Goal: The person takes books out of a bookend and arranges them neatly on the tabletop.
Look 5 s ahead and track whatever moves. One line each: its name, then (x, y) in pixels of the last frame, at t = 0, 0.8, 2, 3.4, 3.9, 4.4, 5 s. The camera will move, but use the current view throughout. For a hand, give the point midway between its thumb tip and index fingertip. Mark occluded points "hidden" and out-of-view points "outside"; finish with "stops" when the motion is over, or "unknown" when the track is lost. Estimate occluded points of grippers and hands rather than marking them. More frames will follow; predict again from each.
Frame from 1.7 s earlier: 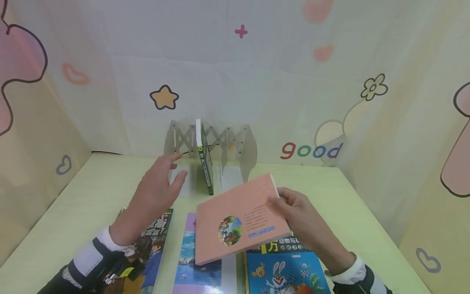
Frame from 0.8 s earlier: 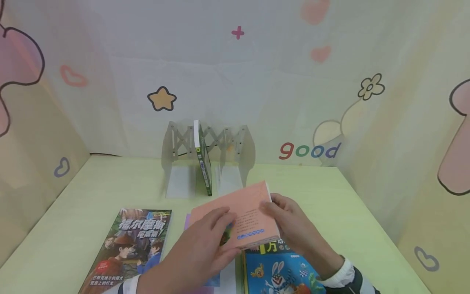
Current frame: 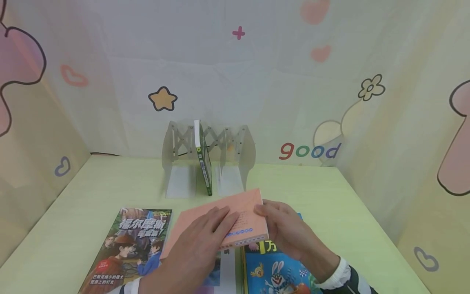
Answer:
pink paperback book: (217, 224) (214, 216) (191, 225) (194, 243) (202, 248) stops
left hand: (236, 225) (223, 212) (190, 195) (194, 213) (200, 221) (199, 223) (193, 226)
right hand: (251, 199) (251, 199) (259, 155) (254, 145) stops

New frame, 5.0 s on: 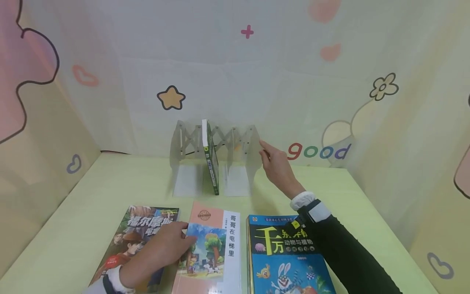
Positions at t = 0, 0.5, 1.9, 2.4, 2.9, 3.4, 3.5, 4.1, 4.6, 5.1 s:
left hand: (200, 225) (201, 234) (200, 221) (204, 171) (205, 139) (208, 137) (209, 137) (219, 139) (214, 142) (215, 143)

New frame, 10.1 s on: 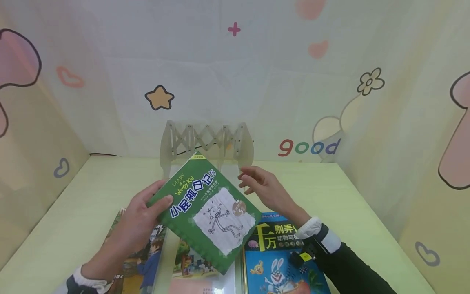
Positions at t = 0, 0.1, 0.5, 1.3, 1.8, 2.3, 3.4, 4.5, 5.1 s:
green Diary of a Wimpy Kid book: (206, 212) (209, 215) (215, 224) (225, 234) (232, 239) (239, 241) (261, 217) (265, 209) (257, 213)
left hand: (183, 185) (185, 186) (192, 192) (206, 198) (213, 202) (212, 201) (171, 158) (168, 137) (173, 137)
right hand: (244, 174) (242, 176) (232, 191) (234, 212) (241, 220) (247, 220) (270, 200) (278, 192) (272, 196)

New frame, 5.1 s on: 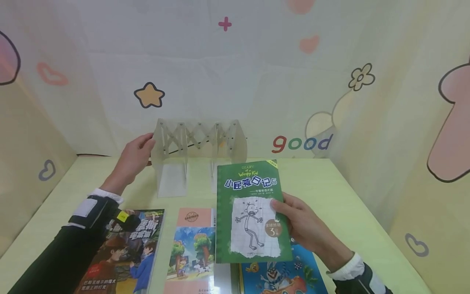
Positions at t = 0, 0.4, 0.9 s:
green Diary of a Wimpy Kid book: (252, 212) (242, 217) (223, 228)
right hand: (267, 194) (258, 198) (243, 206)

